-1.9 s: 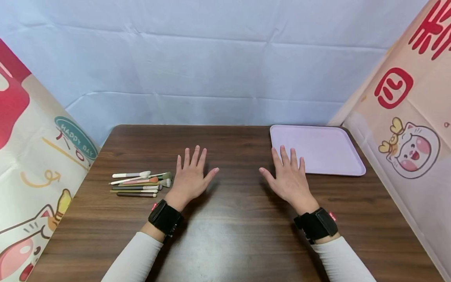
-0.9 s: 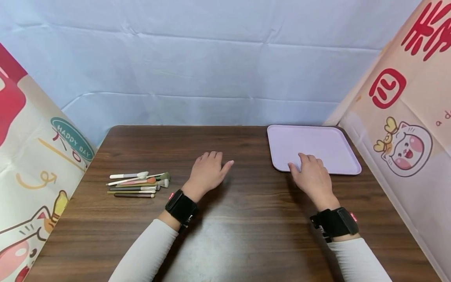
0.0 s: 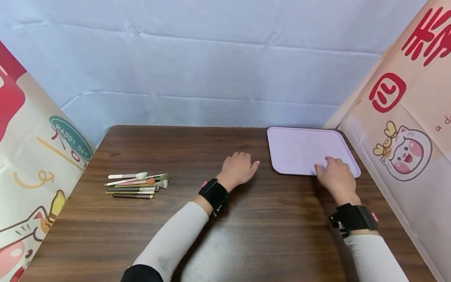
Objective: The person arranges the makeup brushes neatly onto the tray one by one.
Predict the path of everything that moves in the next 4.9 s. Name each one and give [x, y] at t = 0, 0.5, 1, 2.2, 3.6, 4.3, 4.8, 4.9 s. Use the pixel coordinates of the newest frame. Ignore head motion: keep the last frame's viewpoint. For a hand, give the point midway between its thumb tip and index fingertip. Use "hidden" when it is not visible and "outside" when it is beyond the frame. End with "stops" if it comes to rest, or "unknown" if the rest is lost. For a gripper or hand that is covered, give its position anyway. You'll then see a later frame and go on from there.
lilac plastic tray: [312, 151] [312, 151] [312, 151] [312, 152] [298, 158] [290, 163] [283, 167] [283, 168]
left hand: [258, 160] [268, 159] [271, 160] [278, 165] [266, 173] [255, 182] [248, 186] [247, 187]
right hand: [327, 162] [342, 164] [354, 165] [364, 172] [353, 177] [343, 181] [338, 186] [337, 186]

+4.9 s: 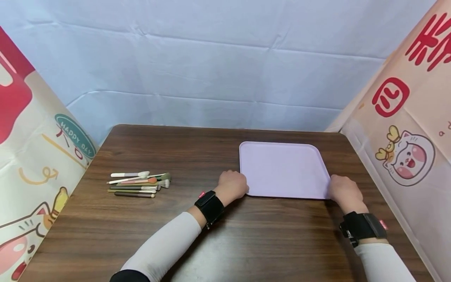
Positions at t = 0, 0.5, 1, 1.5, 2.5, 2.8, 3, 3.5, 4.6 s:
lilac plastic tray: [284, 170] [278, 172] [270, 176] [260, 179] [242, 184] [236, 186] [233, 187] [229, 187] [228, 187]
left hand: [248, 189] [241, 193] [232, 198] [220, 201] [197, 206] [191, 207] [188, 208] [182, 208] [169, 201]
right hand: [339, 190] [333, 192] [327, 195] [318, 197] [298, 203] [291, 205] [288, 205] [283, 205] [282, 206]

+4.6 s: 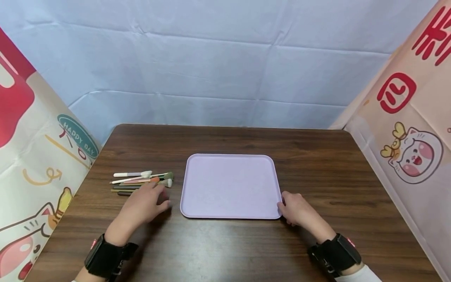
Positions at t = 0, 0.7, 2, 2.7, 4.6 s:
dark brown makeup brush: [136, 195] [136, 195] [140, 198] [152, 191] [215, 191]
left hand: [172, 201] [149, 199] [149, 199] [162, 190] [221, 186]

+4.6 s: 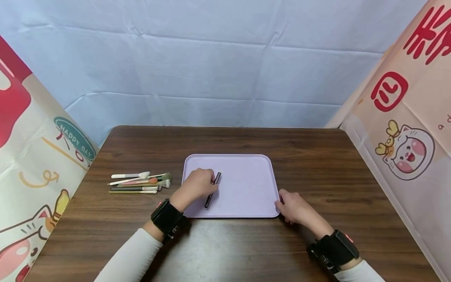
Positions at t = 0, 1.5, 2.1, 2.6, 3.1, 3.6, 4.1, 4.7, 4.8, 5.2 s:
dark brown makeup brush: [213, 190] [257, 185] [266, 184] [269, 185] stops
left hand: [219, 186] [261, 184] [268, 183] [272, 184] [273, 185] [273, 185] [272, 184] [266, 178] [264, 178] [255, 175]

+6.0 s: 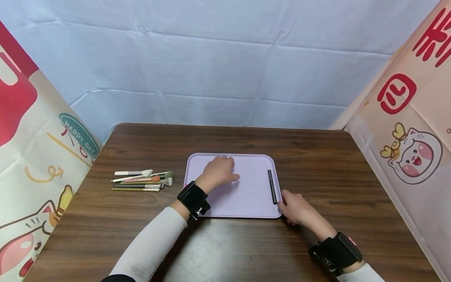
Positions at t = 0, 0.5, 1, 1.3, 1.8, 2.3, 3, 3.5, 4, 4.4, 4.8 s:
thin olive-handled makeup brush: [135, 190] [135, 190] [135, 190] [135, 190] [135, 190] [135, 190] [135, 190] [135, 190] [136, 192] [137, 194] [144, 188]
left hand: [240, 172] [225, 170] [211, 170] [202, 170] [185, 174] [165, 179] [149, 190] [147, 193] [145, 194] [146, 195] [151, 189]

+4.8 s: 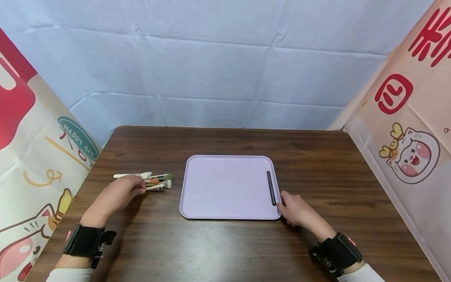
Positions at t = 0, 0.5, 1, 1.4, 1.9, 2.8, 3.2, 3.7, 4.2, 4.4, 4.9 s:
thin olive-handled makeup brush: [143, 190] [157, 183] [170, 179] [181, 181] [193, 182] [214, 182] [226, 184] [240, 186] [249, 187] [252, 187] [257, 187]
left hand: [150, 191] [164, 183] [179, 178] [190, 176] [200, 177] [219, 177] [231, 178] [243, 182] [253, 183] [255, 183] [262, 183]

